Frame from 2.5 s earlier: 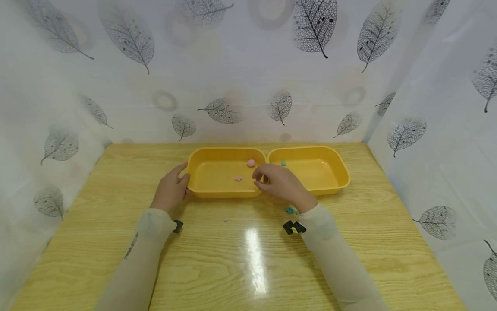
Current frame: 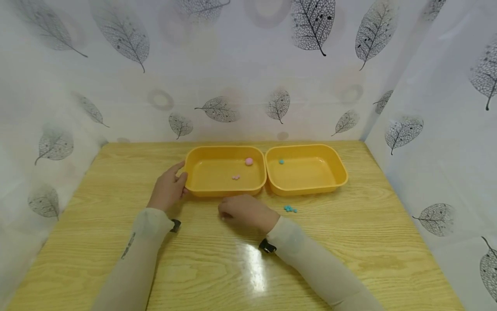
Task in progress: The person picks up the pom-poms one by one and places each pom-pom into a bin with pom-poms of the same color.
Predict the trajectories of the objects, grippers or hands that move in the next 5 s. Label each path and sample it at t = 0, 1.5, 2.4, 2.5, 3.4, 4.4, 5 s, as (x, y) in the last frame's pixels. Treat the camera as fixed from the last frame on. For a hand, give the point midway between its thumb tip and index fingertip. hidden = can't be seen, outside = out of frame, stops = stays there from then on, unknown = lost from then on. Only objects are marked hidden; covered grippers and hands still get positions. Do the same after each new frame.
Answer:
right hand: (223, 218) (244, 180) (244, 164) (242, 163) (236, 176) (240, 163) (267, 168)

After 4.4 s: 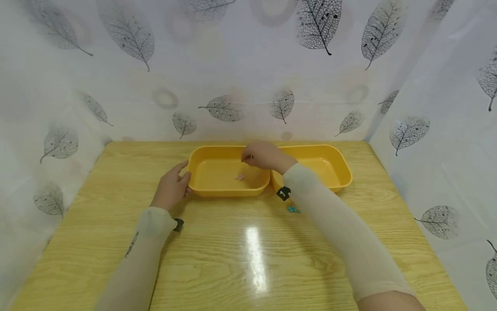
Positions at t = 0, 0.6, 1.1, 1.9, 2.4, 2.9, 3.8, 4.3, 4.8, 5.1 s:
small pink pom-pom: (241, 176) (241, 176) (241, 176) (238, 177) (227, 176) stops
yellow plastic bin: (229, 171) (229, 171) (229, 171) (223, 170) (211, 169) stops
left hand: (188, 166) (188, 166) (188, 166) (182, 166) (170, 164) (165, 162) (262, 200) (267, 193) (268, 187) (268, 187)
right hand: (243, 163) (270, 167) (274, 171) (278, 174) (282, 176) (284, 189) (274, 188) (296, 197) (295, 199) (295, 203)

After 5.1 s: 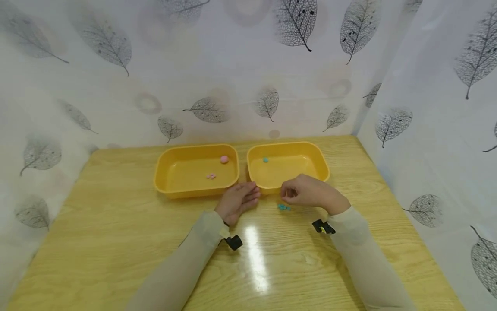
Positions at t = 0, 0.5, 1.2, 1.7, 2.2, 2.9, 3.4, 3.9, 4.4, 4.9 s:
small teal pom-pom: (290, 209) (289, 208) (288, 208) (287, 200) (288, 178) (286, 173) (278, 156) hidden hidden hidden
right hand: (283, 201) (285, 208) (287, 210) (287, 201) (289, 179) (286, 173) (278, 157) (272, 160) (268, 165) (268, 168)

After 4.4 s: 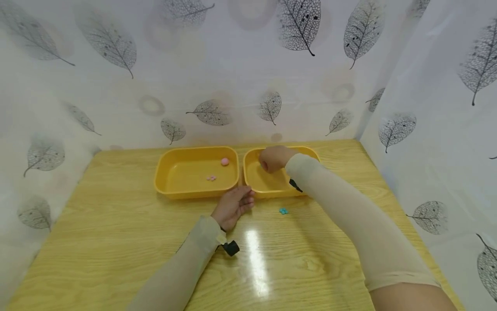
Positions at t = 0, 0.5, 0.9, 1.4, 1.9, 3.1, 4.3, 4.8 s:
small teal pom-pom: (287, 212) (287, 212) (287, 212) (287, 212) (287, 212) hidden hidden (287, 170)
right hand: (271, 168) (270, 171) (267, 163) (278, 168) (279, 188) (288, 212) (284, 207) (286, 173)

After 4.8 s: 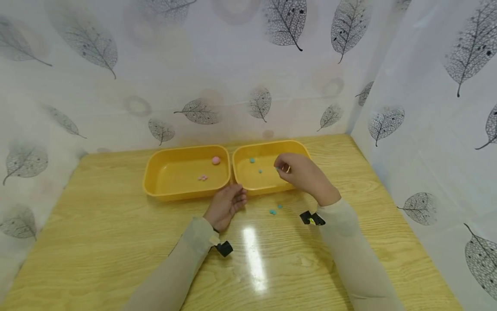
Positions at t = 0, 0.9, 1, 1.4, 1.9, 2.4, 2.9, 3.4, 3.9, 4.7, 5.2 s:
small teal pom-pom: (277, 168) (277, 168) (278, 167) (278, 160) hidden hidden hidden (266, 171) stops
right hand: (277, 171) (276, 168) (277, 167) (278, 162) (272, 160) (267, 168) (267, 169) (274, 167) (274, 179) (274, 184) (277, 211)

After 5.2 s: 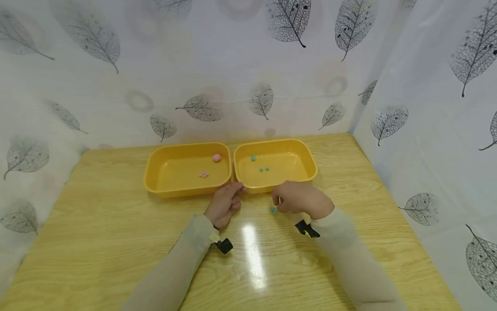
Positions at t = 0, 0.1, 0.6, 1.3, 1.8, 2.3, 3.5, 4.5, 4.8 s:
small teal pom-pom: hidden hidden hidden hidden (277, 163) (277, 164) hidden (263, 170) (263, 170)
right hand: (277, 209) (279, 211) (284, 203) (276, 202) (277, 164) (278, 164) (266, 165) (268, 167) (275, 170)

